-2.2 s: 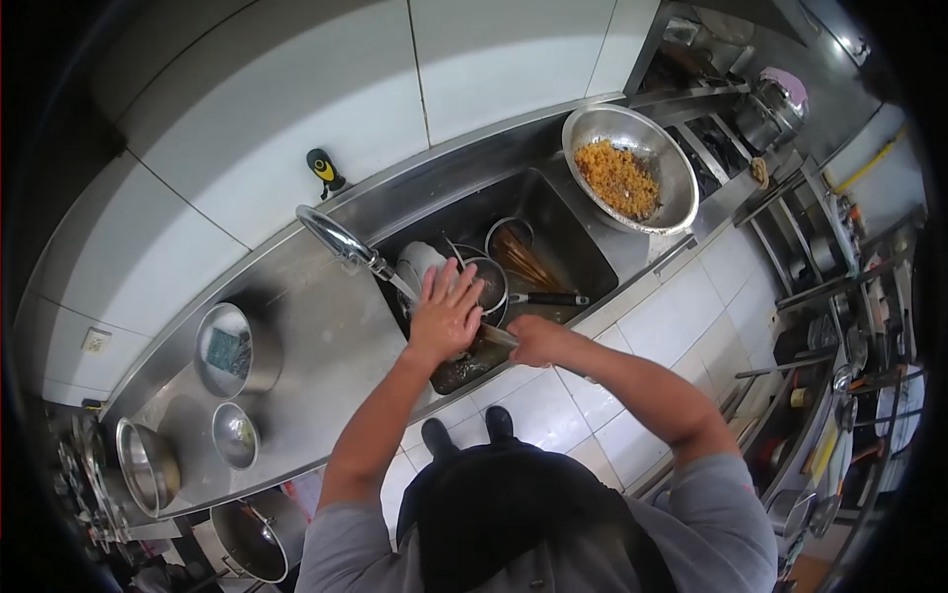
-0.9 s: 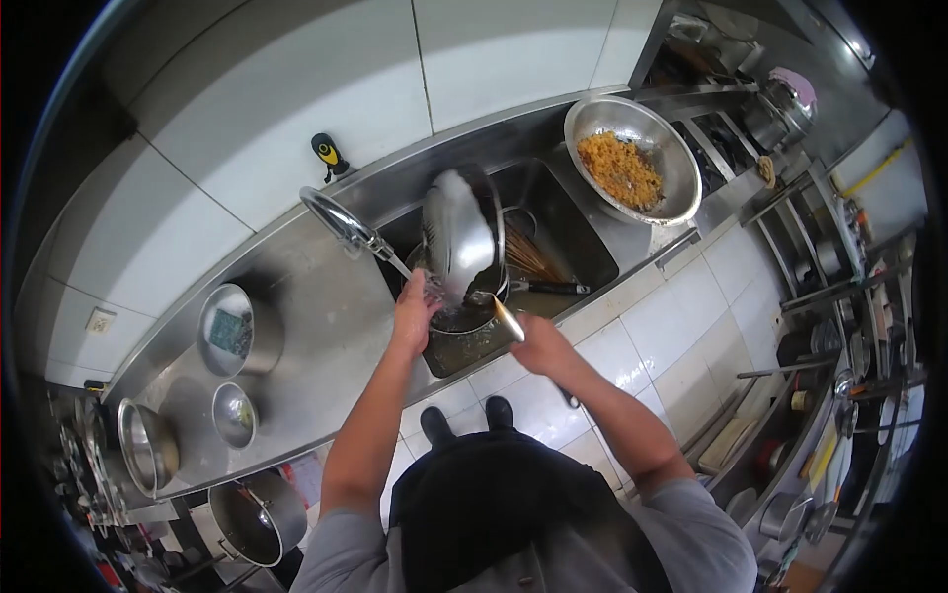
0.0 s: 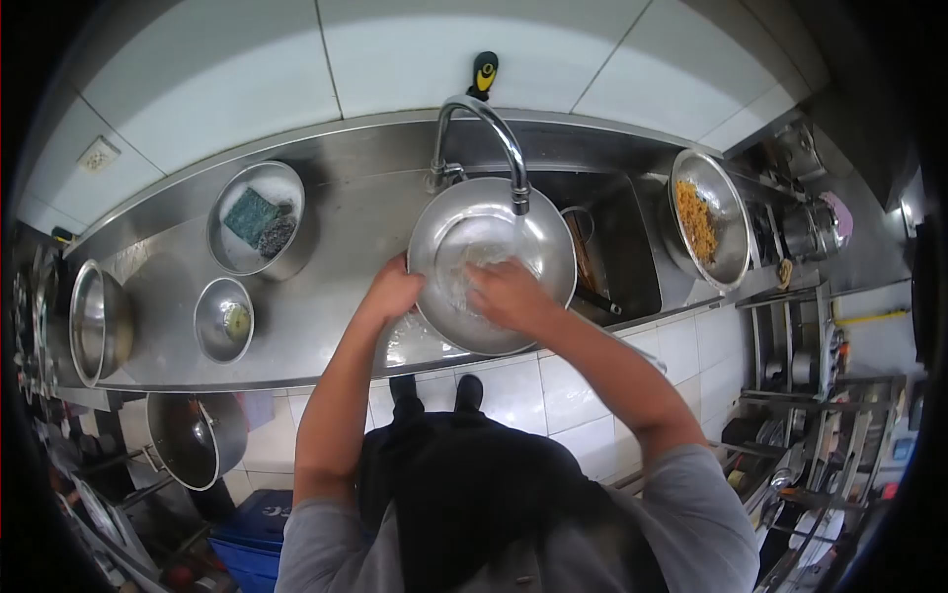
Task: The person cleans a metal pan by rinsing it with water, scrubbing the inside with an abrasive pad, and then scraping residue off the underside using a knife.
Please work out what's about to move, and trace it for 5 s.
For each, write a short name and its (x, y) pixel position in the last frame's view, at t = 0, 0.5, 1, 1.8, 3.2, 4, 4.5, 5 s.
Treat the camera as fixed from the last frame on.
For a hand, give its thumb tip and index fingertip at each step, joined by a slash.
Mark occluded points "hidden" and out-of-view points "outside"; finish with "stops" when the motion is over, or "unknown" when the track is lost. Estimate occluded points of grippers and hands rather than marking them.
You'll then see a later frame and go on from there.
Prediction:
steel frying pan with long handle: (492, 264) (482, 267) (439, 258) (436, 266) (436, 266) (436, 266) (431, 269) (432, 257)
black abrasive pad: hidden hidden hidden hidden (441, 268) (434, 304) (404, 228) (384, 268)
left hand: (420, 279)/(426, 256) (412, 283)/(419, 261) (360, 263)/(359, 254) (267, 231)/(266, 222) (424, 263)/(416, 233) (423, 299)/(431, 297) (345, 284)/(339, 271) (357, 295)/(342, 279)
right hand: (480, 292)/(474, 270) (468, 243)/(472, 212) (429, 268)/(423, 241) (465, 146)/(457, 155) (445, 272)/(445, 278) (435, 320)/(424, 286) (397, 230)/(407, 225) (377, 256)/(390, 259)

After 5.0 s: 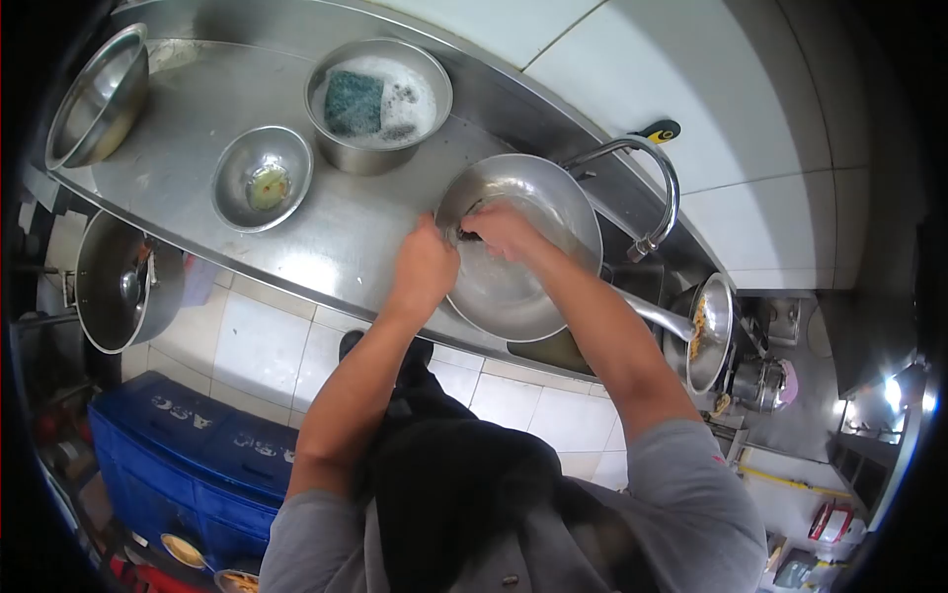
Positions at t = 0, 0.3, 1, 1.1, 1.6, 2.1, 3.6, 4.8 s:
steel frying pan with long handle: (518, 248) (521, 249) (586, 257) (581, 257) (522, 258) (519, 255) (510, 246) (510, 246)
black abrasive pad: (468, 230) (470, 245) (478, 247) (479, 248) (485, 250) (470, 260) (520, 250) (526, 275)
left hand: (440, 242)/(426, 215) (443, 237)/(434, 212) (615, 247)/(611, 207) (622, 241)/(621, 205) (454, 255)/(452, 211) (442, 250)/(445, 205) (510, 249)/(501, 217) (518, 259)/(518, 258)
right hand: (468, 215)/(479, 226) (466, 229)/(478, 230) (561, 267)/(571, 249) (563, 268)/(568, 255) (481, 237)/(480, 231) (466, 241)/(469, 240) (532, 225)/(518, 227) (535, 255)/(537, 266)

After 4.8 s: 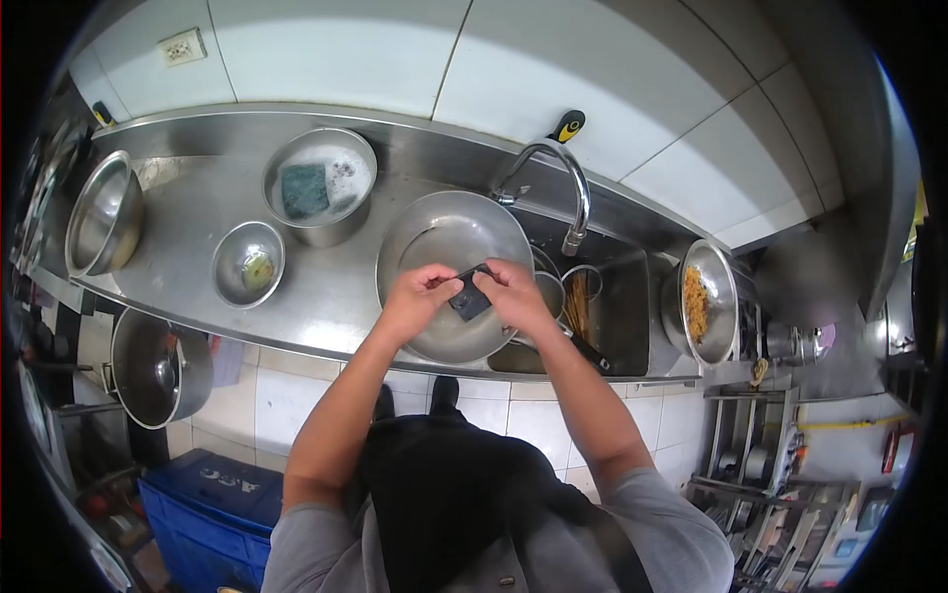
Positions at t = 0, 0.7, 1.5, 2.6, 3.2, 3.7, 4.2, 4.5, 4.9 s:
black abrasive pad: (470, 295) (452, 302) (449, 236) (419, 245) hidden hidden (465, 245) (469, 256) (462, 270)
left hand: (457, 283)/(459, 282) (448, 293)/(456, 292) (375, 240)/(367, 227) (390, 239)/(388, 229) (388, 238)/(388, 228) (390, 237)/(394, 230) (383, 247)/(385, 232) (380, 249)/(379, 226) (458, 260)/(457, 252)
right hand: (473, 276)/(478, 285) (453, 316)/(458, 288) (443, 238)/(449, 238) (424, 244)/(424, 236) (430, 248)/(434, 239) (434, 245)/(441, 240) (456, 252)/(467, 230) (468, 242)/(474, 245) (471, 241)/(470, 248)

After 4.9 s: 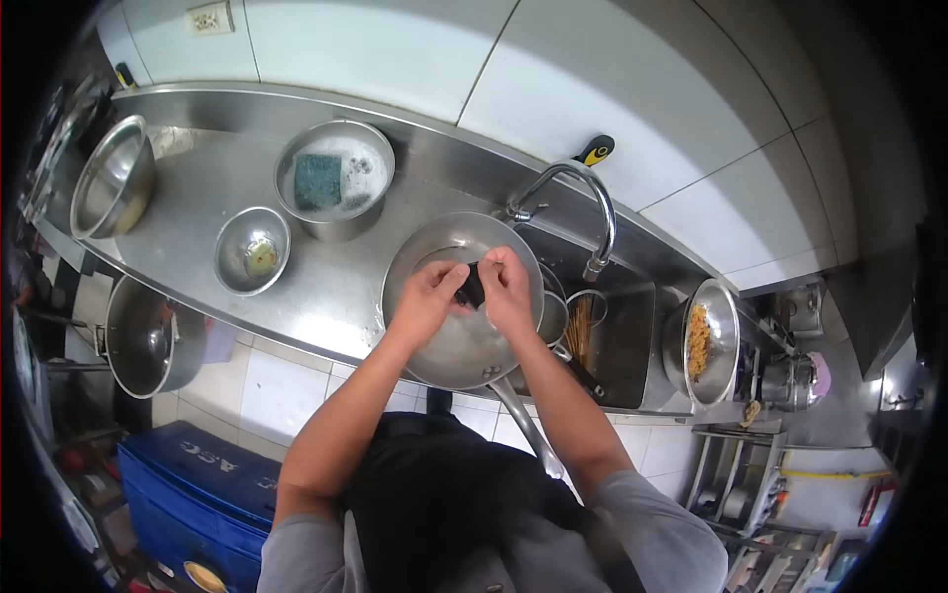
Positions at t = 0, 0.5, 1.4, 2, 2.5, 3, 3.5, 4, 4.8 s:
black abrasive pad: (470, 286) (477, 270) (503, 275) (494, 282) (497, 276) (504, 293) (492, 300) (496, 299) (487, 332)
left hand: (466, 276)/(466, 267) (469, 273)/(470, 257) (491, 275)/(498, 287) (478, 261)/(491, 269) (467, 249)/(478, 251) (477, 278)/(480, 274) (466, 286)/(468, 278) (464, 279)/(460, 273) (469, 340)/(481, 320)
right hand: (482, 258)/(481, 265) (493, 276)/(501, 284) (507, 276)/(521, 255) (501, 305)/(512, 268) (502, 341)/(509, 321) (491, 324)/(522, 269) (504, 294)/(495, 290) (628, 328)/(628, 314) (484, 341)/(488, 325)

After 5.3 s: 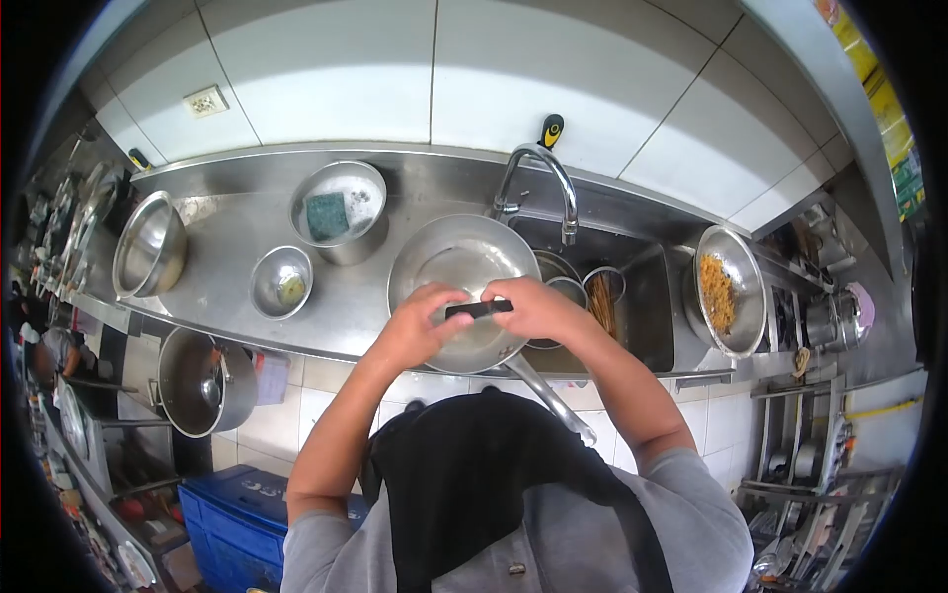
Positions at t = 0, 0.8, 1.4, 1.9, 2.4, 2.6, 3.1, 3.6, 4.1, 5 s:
black abrasive pad: (477, 308) (471, 294) (479, 301) (455, 310) (452, 303) (455, 291) (457, 252) (439, 264) (424, 269) (429, 269)
left hand: (463, 314)/(461, 298) (460, 288)/(464, 294) (461, 298)/(459, 299) (447, 307)/(455, 314) (434, 299)/(441, 305) (432, 291)/(438, 293) (381, 260)/(375, 252) (392, 278)/(391, 272) stops
right hand: (495, 318)/(486, 297) (486, 265)/(490, 257) (476, 294)/(473, 293) (449, 324)/(456, 297) (442, 300)/(444, 299) (446, 291)/(447, 296) (465, 257)/(457, 244) (451, 261)/(449, 258) (437, 267)/(434, 264) (435, 269)/(435, 267)

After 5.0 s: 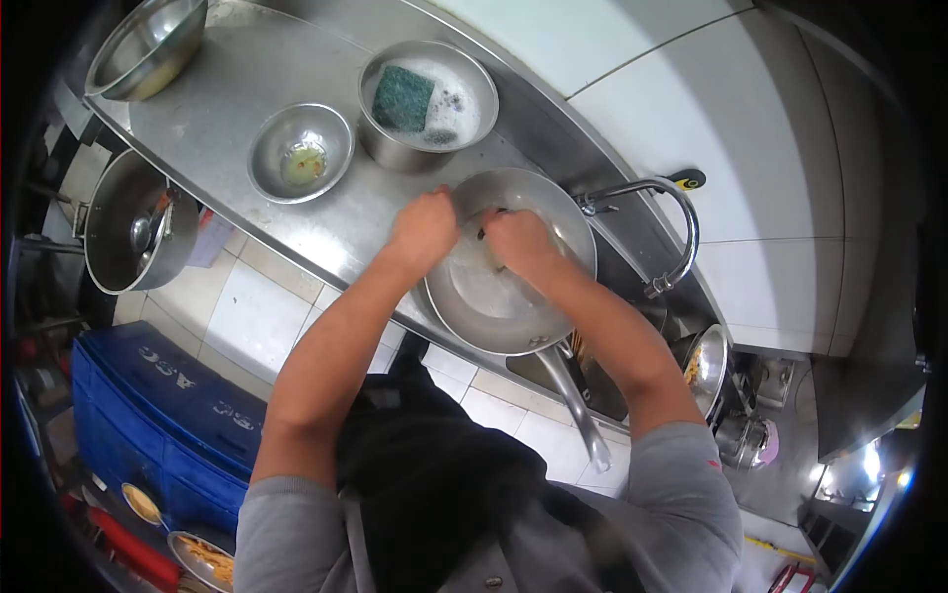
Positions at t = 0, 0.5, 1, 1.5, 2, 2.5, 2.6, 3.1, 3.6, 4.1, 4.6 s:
black abrasive pad: (486, 228) (478, 231) (488, 222) (466, 239) (515, 221) (482, 219) (483, 222) (498, 220) (475, 234) (501, 207) (464, 231)
left hand: (441, 219)/(438, 202) (442, 220)/(439, 204) (440, 225)/(435, 204) (437, 222)/(430, 208) (442, 222)/(436, 216) (440, 242)/(435, 229) (441, 242)/(435, 231) (441, 254)/(433, 246) (439, 243)/(434, 233) (447, 247)/(458, 221) (457, 236)/(458, 214)
right hand: (494, 234)/(492, 229) (488, 236)/(488, 237) (485, 239)/(483, 233) (471, 245)/(469, 238) (520, 228)/(524, 223) (490, 228)/(495, 225) (486, 235)/(490, 230) (507, 236)/(507, 234) (478, 254)/(480, 233) (486, 229)/(499, 219) (452, 259)/(464, 246)

